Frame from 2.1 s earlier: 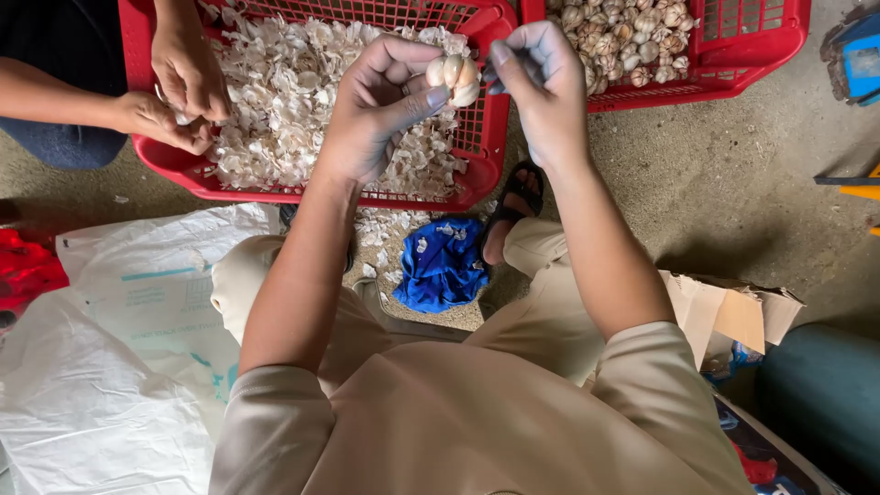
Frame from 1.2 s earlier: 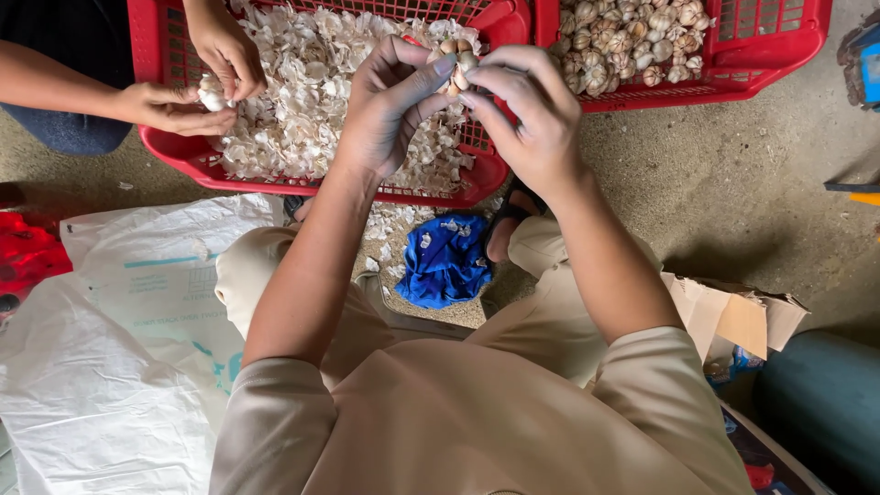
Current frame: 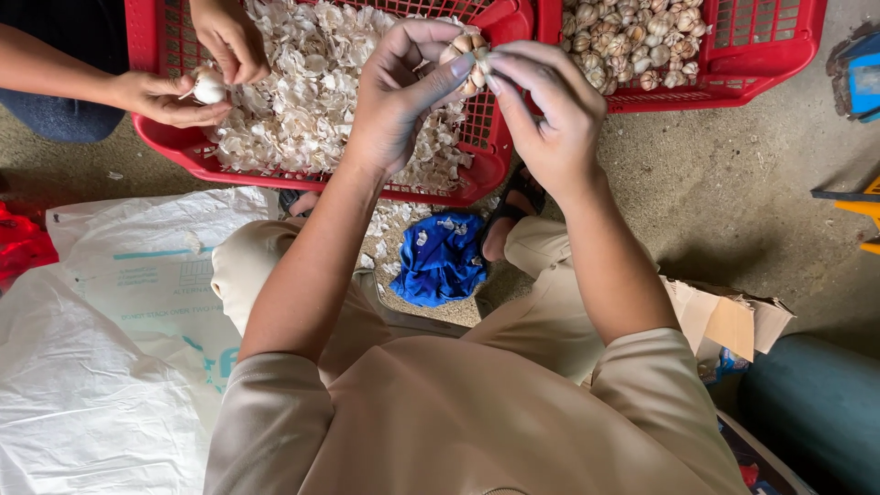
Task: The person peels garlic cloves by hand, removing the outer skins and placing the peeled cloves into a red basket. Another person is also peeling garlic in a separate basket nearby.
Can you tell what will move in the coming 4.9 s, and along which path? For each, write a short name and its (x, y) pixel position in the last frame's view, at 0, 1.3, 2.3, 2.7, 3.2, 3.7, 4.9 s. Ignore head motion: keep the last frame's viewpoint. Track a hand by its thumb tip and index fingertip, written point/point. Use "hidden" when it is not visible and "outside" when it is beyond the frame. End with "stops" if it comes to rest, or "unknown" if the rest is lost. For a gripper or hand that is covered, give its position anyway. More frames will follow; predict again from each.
right hand: (494, 71)/(491, 56) (537, 46)/(537, 46) (510, 70)/(511, 82) (487, 75)/(479, 67) (489, 67)/(482, 65) (493, 76)/(496, 52) (490, 77)/(506, 65)

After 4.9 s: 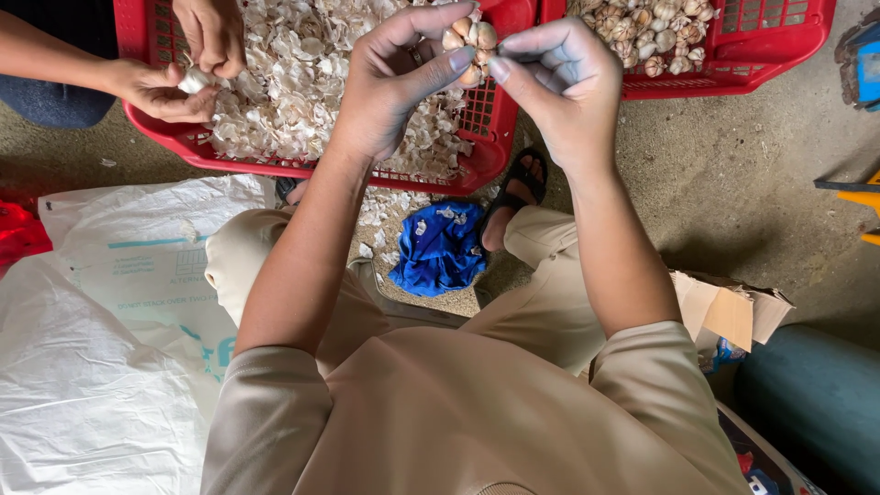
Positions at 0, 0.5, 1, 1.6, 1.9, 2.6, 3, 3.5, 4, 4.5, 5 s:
garlic bulb with pinkish cloves: (470, 49) (468, 39) (473, 41) (476, 48) (478, 43) (474, 39) (474, 42) (472, 37) (476, 46) (481, 47) (587, 43)
left hand: (467, 62)/(467, 9) (465, 59)/(460, 8) (466, 63)/(464, 9) (466, 69)/(468, 12) (472, 70)/(471, 14) (472, 66)/(465, 13) (469, 70)/(468, 13) (471, 65)/(464, 11) (479, 72)/(466, 31) (478, 73)/(470, 22) (409, 151)/(414, 117)
right hand: (492, 60)/(508, 47) (502, 50)/(513, 40) (526, 30)/(535, 34) (504, 55)/(505, 39) (498, 58)/(501, 34) (508, 51)/(515, 36) (510, 49)/(513, 51) (508, 56)/(506, 40) (511, 56)/(507, 52) (548, 32)/(530, 13) (593, 20)/(596, 20)

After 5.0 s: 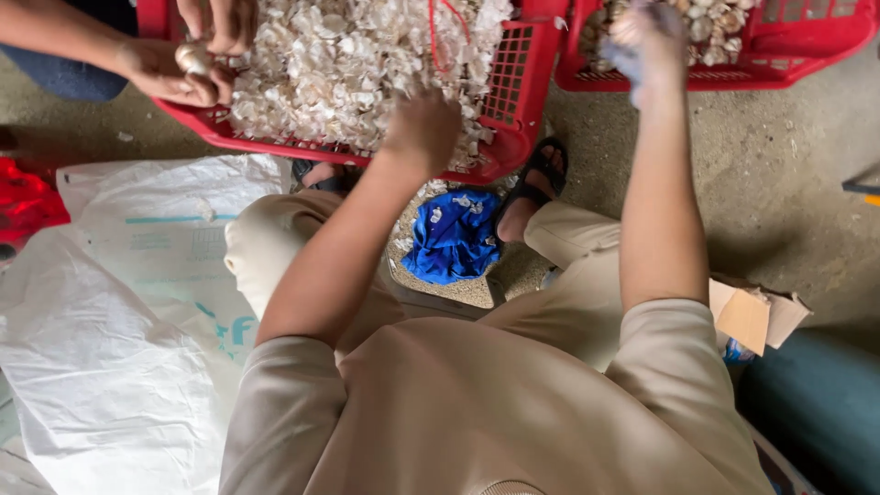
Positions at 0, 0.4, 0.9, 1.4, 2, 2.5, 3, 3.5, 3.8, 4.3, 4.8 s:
white garlic bulb: hidden hidden hidden hidden (405, 59) outside (532, 2) (501, 35) (513, 56) (470, 26) (511, 11)
left hand: (434, 136)/(441, 100) (485, 97)/(475, 88) (490, 118)/(484, 96) (507, 135)/(498, 100) (464, 51)/(466, 68) (446, 19)/outside outside outside/(497, 41) (521, 5)/(516, 51) outside/(489, 25) outside/(493, 1)
right hand: (636, 3)/(638, 3) (448, 23)/(443, 13) (387, 95)/(368, 80) (394, 58)/(389, 56) (398, 74)/(390, 50) (466, 26)/outside (530, 18)/(545, 8) (506, 40)/(501, 60) (521, 51)/(516, 85) (508, 68)/(510, 27) (517, 42)/(517, 45)

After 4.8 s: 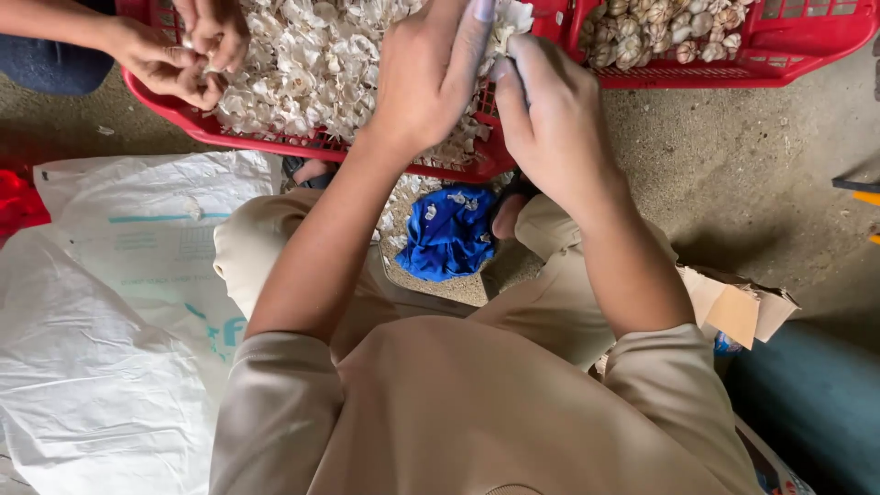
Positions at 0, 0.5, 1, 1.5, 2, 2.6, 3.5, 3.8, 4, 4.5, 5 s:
white garlic bulb: (500, 30) (497, 59) (486, 91) (494, 65) (482, 59) (456, 66) (456, 57) (469, 65) (462, 57) (467, 63) (474, 73)
left hand: (477, 14)/(482, 18) (499, 17)/(476, 51) (481, 43)/(485, 92) (478, 15)/(486, 58) (467, 13)/(461, 52) (441, 6)/(471, 66) outside/(490, 49) (466, 11)/(502, 66) outside/(494, 52) (461, 3)/(498, 60) (482, 14)/(501, 70)
right hand: (506, 62)/(507, 65) (503, 84)/(507, 77) (692, 4)/(667, 29) (511, 86)/(508, 81) (494, 92)/(493, 106) (627, 24)/(607, 26) (467, 78)/(476, 77) (479, 87)/(493, 83) (474, 101)/(494, 98) (487, 73)/(477, 78) (474, 90)/(481, 90)

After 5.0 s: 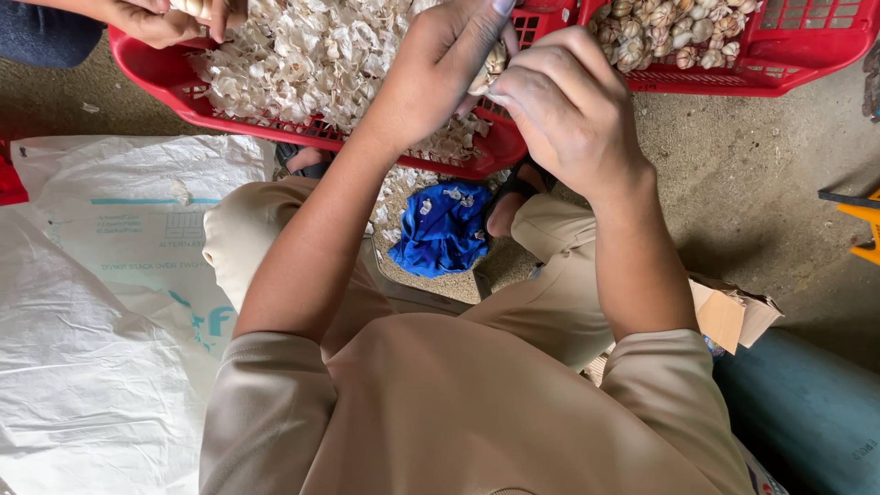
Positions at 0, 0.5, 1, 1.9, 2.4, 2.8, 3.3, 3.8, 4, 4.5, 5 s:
white garlic bulb: (490, 63) (480, 25) outside (526, 17) (532, 5) (540, 18) outside (540, 5) (544, 11) (547, 8) (525, 3)
left hand: (502, 2)/(515, 62) outside/(487, 18) outside (519, 27)/outside (516, 14)/outside (531, 32)/outside (524, 18)/outside (529, 31)/outside (521, 26)/outside (503, 20)/outside (498, 27)/(504, 5)
right hand: (490, 81)/(497, 81) (501, 55)/(487, 58) (553, 8)/outside (568, 11)/(566, 8) (572, 9)/outside (567, 3)/outside (544, 20)/outside (538, 22)/outside (550, 24)/outside (559, 17)/outside (519, 25)/outside

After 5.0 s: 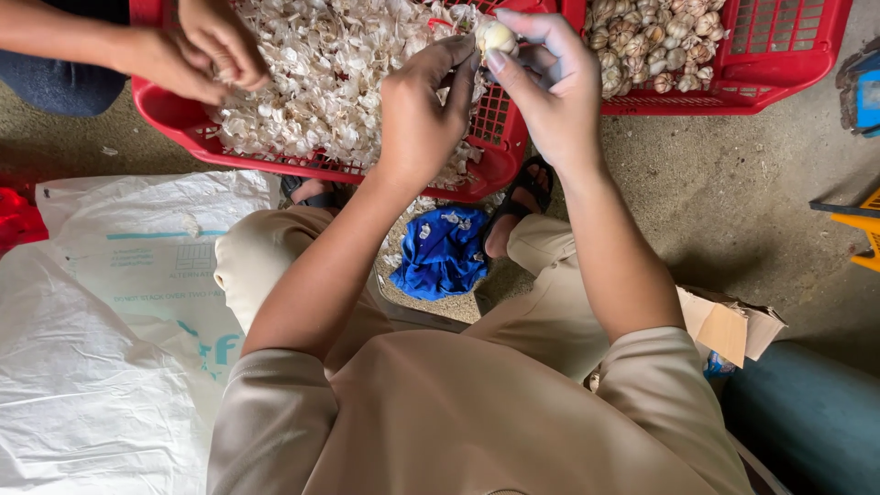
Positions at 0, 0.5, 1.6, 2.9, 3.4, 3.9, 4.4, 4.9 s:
white garlic bulb: (495, 40) (484, 45) (498, 47) (503, 45) (502, 63) (498, 53) (499, 51) (491, 58)
left hand: (473, 61)/(477, 42) (461, 66)/(465, 64) (455, 48)/(454, 51) (472, 46)/(473, 40) (486, 74)/(481, 62) (468, 60)/(472, 46) (476, 69)/(475, 51) (468, 75)/(466, 69)
right hand: (491, 58)/(501, 20) (482, 60)/(490, 27) (518, 46)/(500, 11) (493, 70)/(509, 11) (493, 86)/(495, 26) (483, 77)/(494, 19) (494, 74)/(501, 17) (491, 76)/(486, 26)

